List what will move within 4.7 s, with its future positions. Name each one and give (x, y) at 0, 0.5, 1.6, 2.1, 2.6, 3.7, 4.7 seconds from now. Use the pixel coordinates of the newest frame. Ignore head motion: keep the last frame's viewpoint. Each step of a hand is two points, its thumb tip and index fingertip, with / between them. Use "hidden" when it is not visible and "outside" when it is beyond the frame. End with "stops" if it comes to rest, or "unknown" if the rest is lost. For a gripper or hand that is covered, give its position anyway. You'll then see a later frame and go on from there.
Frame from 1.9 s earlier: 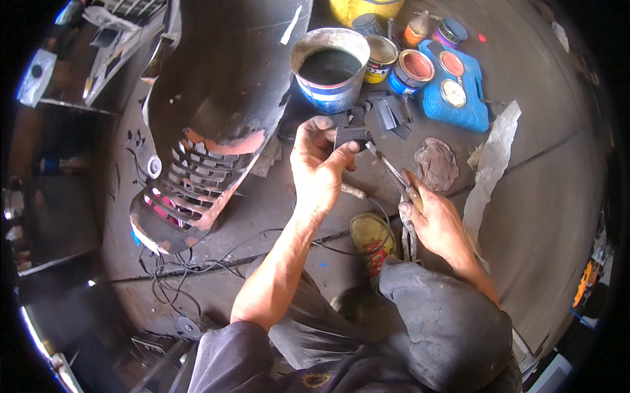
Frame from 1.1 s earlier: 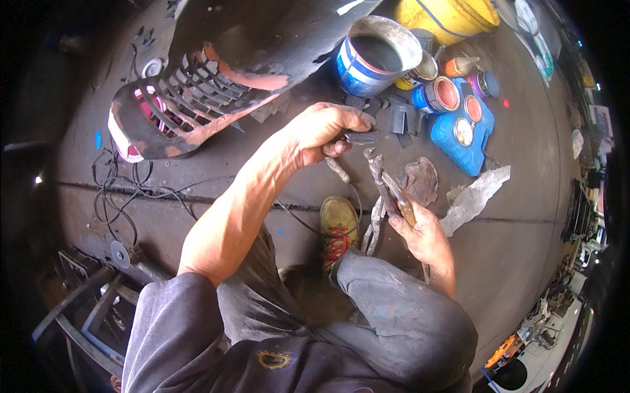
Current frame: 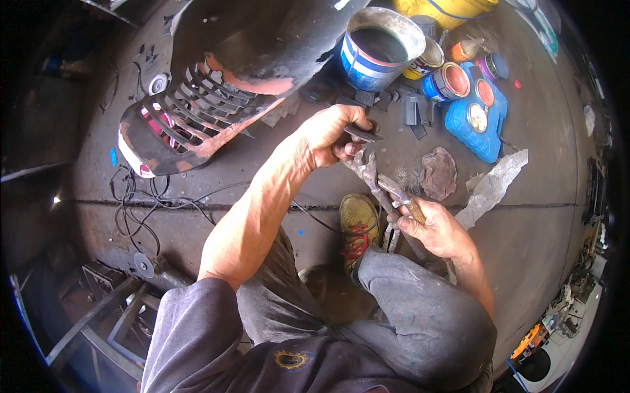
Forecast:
small dark gray plastic piece: (362, 134) (367, 110) (373, 103) (374, 102) (365, 97) (380, 112) (374, 103)
metal tin snips: (387, 192) (405, 173) (426, 158) (415, 173) (401, 158) (407, 153) (416, 158)
left hand: (368, 121)/(367, 126) (367, 113)/(367, 103) (368, 110)/(369, 99) (368, 107)/(365, 89) (363, 105)/(356, 94) (378, 122)/(375, 102) (382, 112)/(373, 100)
right hand: (396, 224)/(393, 206) (401, 199)/(410, 174) (425, 188)/(433, 160) (412, 196)/(421, 169) (404, 186)/(415, 160) (411, 181)/(421, 162) (418, 186)/(428, 160)

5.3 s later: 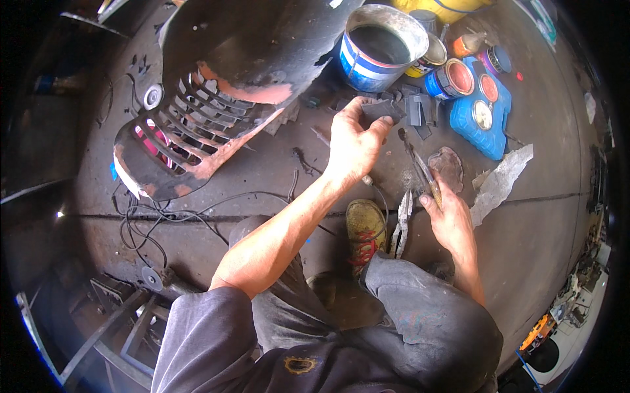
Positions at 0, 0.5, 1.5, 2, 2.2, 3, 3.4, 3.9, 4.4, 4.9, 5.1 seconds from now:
small dark gray plastic piece: (382, 112) (384, 113) (385, 112) (384, 111) (385, 111) (388, 114) (389, 118) (390, 121) (395, 125) (389, 114) (386, 119)
left hand: (390, 121)/(383, 113) (391, 121)/(386, 111) (390, 119)/(388, 113) (390, 118)/(388, 112) (390, 119)/(388, 111) (390, 119)/(394, 110) (393, 123)/(396, 114) (395, 134)/(397, 116) (390, 134)/(393, 113) (387, 125)/(387, 110) (386, 129)/(388, 111)

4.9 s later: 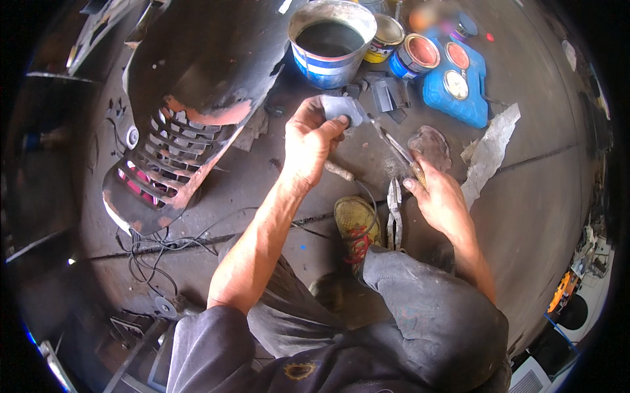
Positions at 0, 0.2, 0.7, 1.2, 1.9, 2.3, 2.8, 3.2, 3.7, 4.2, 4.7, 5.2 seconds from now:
small dark gray plastic piece: (344, 108) (342, 114) (351, 119) (353, 120) (348, 113) (348, 113) (351, 114) (309, 100) (283, 125) (226, 165) (147, 222) (209, 197)
metal tin snips: (398, 149) (400, 155) (396, 149) (394, 147) (399, 140) (392, 144) (394, 146) (405, 176) hidden hidden hidden hidden
corded soldering iron: (332, 167) (332, 167) (332, 167) (332, 167) (332, 167) (332, 167) (332, 167) (332, 167) (332, 167) (322, 158) (97, 206) (67, 204)
left hand: (344, 120)/(341, 104) (343, 124)/(344, 105) (344, 125)/(339, 105) (353, 149)/(347, 133) (337, 126)/(340, 128) (342, 130)/(345, 119) (341, 134)/(341, 119) (304, 116)/(309, 106) (295, 131)/(290, 113) (235, 171)/(233, 156) (152, 236)/(158, 225) (215, 208)/(228, 204)
right hand: (408, 180)/(413, 150) (411, 183)/(415, 154) (421, 179)/(417, 146) (420, 177)/(422, 153) (426, 172)/(422, 145) (419, 172)/(418, 148) (415, 174)/(418, 155) (411, 196)/(415, 187) (374, 179)/(383, 157) (354, 156)/(360, 144) (200, 138)/(194, 124) (133, 157)/(139, 138)

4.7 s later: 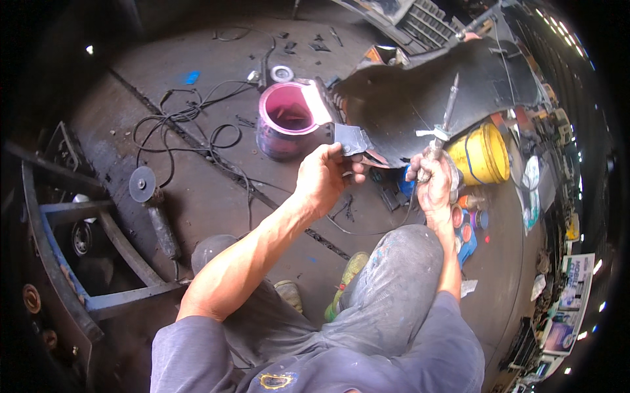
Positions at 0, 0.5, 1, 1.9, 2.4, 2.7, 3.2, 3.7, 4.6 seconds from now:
small dark gray plastic piece: (350, 139) (388, 176) (382, 187) (374, 200) (362, 192) (356, 172) (361, 172) stops
corded soldering iron: (440, 135) (422, 98) (420, 111) (399, 137) (399, 144) (388, 142) (381, 142) stops
left hand: (338, 146)/(350, 148) (388, 183)/(387, 189) (343, 200)/(340, 207) (375, 200)/(365, 201) (359, 185)/(361, 184) (359, 175)/(356, 174) (361, 172)/(358, 170) (355, 172)/(361, 169) (352, 167)/(355, 164)
right hand: (424, 160)/(423, 152) (407, 126)/(407, 122) (416, 136)/(420, 116) (393, 170)/(392, 156) (394, 183)/(393, 160) (388, 183)/(384, 159) (384, 177)/(378, 157) (385, 177)/(378, 162) (385, 181)/(380, 163)

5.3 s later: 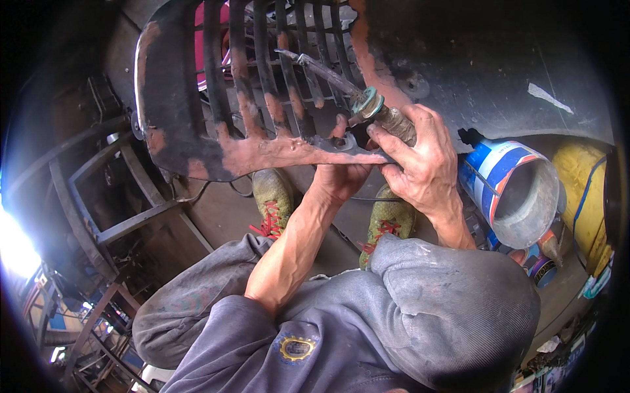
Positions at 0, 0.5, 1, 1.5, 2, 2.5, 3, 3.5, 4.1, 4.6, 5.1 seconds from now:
corded soldering iron: (367, 104) (375, 92) (368, 99) (362, 108) (361, 108) (370, 104) stops

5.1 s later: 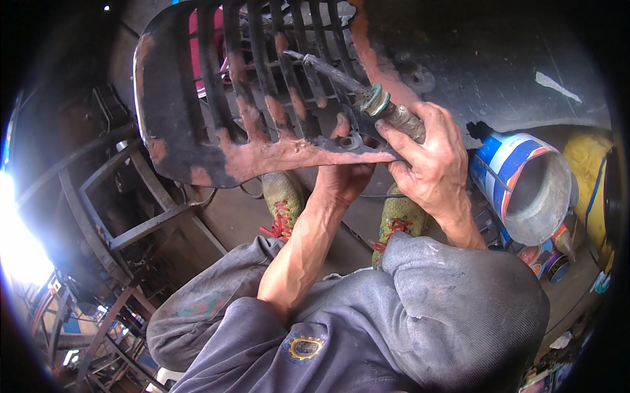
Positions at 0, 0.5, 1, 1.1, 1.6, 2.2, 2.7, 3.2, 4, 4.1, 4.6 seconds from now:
corded soldering iron: (375, 100) (356, 109) (364, 108) (362, 110) (364, 108) (411, 94) (459, 134) (460, 143) (441, 134) (442, 132) (440, 128)
right hand: (396, 160)/(385, 128) (383, 163)/(366, 133) (389, 163)/(374, 135) (389, 163)/(374, 135) (386, 164)/(375, 137) (411, 160)/(407, 126) (472, 186)/(482, 137) (479, 185)/(479, 150) (466, 176)/(465, 141) (465, 173)/(465, 140) (464, 171)/(464, 137)

